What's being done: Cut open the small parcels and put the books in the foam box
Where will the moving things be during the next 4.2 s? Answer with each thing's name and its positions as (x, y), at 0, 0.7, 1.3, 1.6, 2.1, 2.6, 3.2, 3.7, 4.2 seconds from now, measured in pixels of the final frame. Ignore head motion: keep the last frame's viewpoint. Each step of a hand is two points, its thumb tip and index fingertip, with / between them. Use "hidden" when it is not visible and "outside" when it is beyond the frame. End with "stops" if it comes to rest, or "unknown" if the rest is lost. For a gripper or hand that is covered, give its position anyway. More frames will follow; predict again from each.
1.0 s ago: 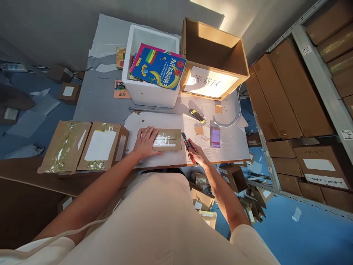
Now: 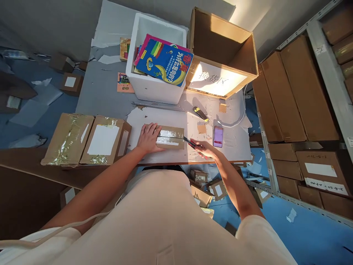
red and black utility knife: (194, 145) (202, 168) (166, 155) (166, 177) (189, 141) (203, 148) (207, 141) (206, 146) (199, 133)
left hand: (164, 149)/(161, 128) (169, 145)/(161, 126) (152, 145)/(151, 136) (158, 123)/(160, 113) (144, 137)/(142, 135) (165, 146)/(159, 124) (168, 149)/(159, 126) (167, 147)/(159, 125) (166, 147)/(159, 131)
right hand: (192, 148)/(189, 138) (198, 158)/(199, 148) (176, 140)/(179, 139) (174, 162)/(176, 160) (185, 136)/(187, 134) (191, 145)/(190, 135) (193, 143)/(186, 134) (194, 149)/(186, 141) (196, 139)/(196, 133)

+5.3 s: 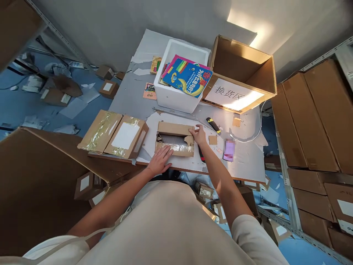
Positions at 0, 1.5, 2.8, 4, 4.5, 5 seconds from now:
small taped cardboard parcel: (175, 140) (172, 140) (169, 143) (158, 137) stops
white foam wrapping sheet: (173, 139) (173, 139) (173, 139) (194, 133) (179, 121) (141, 120)
small tan book with landscape cover: hidden hidden hidden (208, 140) (185, 129) (199, 137)
left hand: (171, 164)/(174, 151) (170, 150)/(169, 141) (161, 156)/(162, 132) (163, 123)/(164, 109) (174, 123)/(174, 122) (130, 132)/(126, 117)
right hand: (191, 130)/(195, 126) (181, 151)/(181, 144) (188, 148)/(191, 140) (211, 133)/(211, 132) (204, 128)/(213, 116) (205, 143)/(204, 141)

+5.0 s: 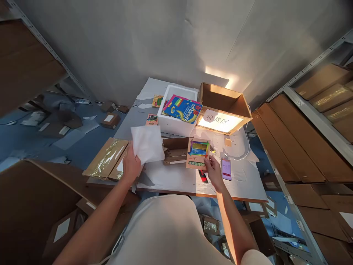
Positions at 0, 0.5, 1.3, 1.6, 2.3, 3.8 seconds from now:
white foam wrapping sheet: (147, 144) (154, 152) (153, 157) stops
small tan book with landscape cover: (198, 154) (197, 155) (182, 167) (189, 156) (192, 160) (181, 151)
left hand: (138, 154)/(136, 141) (167, 164)/(164, 150) (174, 157)/(174, 153) (176, 168)/(177, 174) (179, 166)/(181, 174) (167, 158)/(172, 162)
right hand: (204, 158)/(203, 157) (201, 161)/(201, 160) (189, 162)/(187, 161) (194, 159)/(196, 156) (194, 147)/(191, 142) (190, 142)/(187, 140)

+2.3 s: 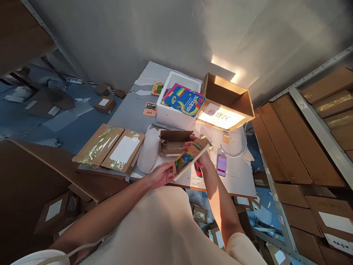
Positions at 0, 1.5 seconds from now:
small tan book with landscape cover: (190, 157) (179, 146)
left hand: (177, 162)/(177, 169) (164, 152)/(169, 156)
right hand: (194, 144)/(190, 138) (190, 137)/(186, 135)

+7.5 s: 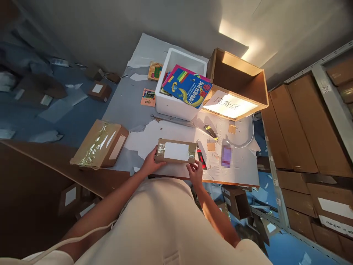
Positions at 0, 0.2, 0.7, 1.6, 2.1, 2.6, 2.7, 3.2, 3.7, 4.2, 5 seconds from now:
left hand: (166, 162)/(159, 145) (165, 160)/(160, 143) (163, 156)/(161, 150) (159, 165)/(157, 153) (161, 163)/(159, 158) (162, 168)/(158, 156) (161, 167)/(159, 156) (160, 150)/(160, 148) (159, 160)/(159, 153) (160, 156)/(159, 156) (164, 156)/(158, 148)
right hand: (188, 165)/(192, 162) (189, 163)/(193, 159) (190, 159)/(190, 156) (189, 171)/(190, 162) (189, 171)/(191, 158) (188, 174)/(190, 158) (189, 173)/(189, 158) (193, 160)/(192, 154) (192, 164)/(190, 155) (192, 161)/(191, 164) (199, 162)/(201, 155)

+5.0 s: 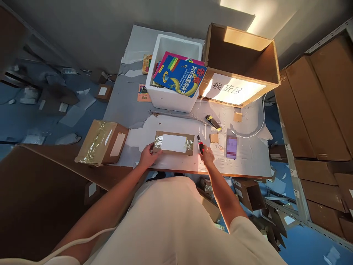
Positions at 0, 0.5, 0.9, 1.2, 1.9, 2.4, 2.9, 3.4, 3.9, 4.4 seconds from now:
red and black utility knife: (201, 146) (179, 143) (174, 140) (174, 140) (215, 151) (209, 147) (203, 143) (203, 140) (206, 143) (207, 150)
small cardboard parcel with white labels: (174, 144) (174, 144) (172, 144) (173, 143) (178, 144) (178, 139) stops
left hand: (161, 151)/(156, 142) (167, 156)/(171, 150) (165, 155)/(170, 149) (163, 154)/(170, 149) (166, 153)/(172, 148) (178, 153)/(170, 133) (179, 151)/(172, 129) stops
right hand: (200, 154)/(202, 147) (180, 147)/(170, 140) (182, 148)/(163, 140) (176, 146)/(165, 141) (220, 153)/(203, 148) (210, 150)/(209, 139) (205, 145)/(201, 135) (206, 142)/(200, 133) (206, 144)/(198, 136) (209, 155)/(205, 143)

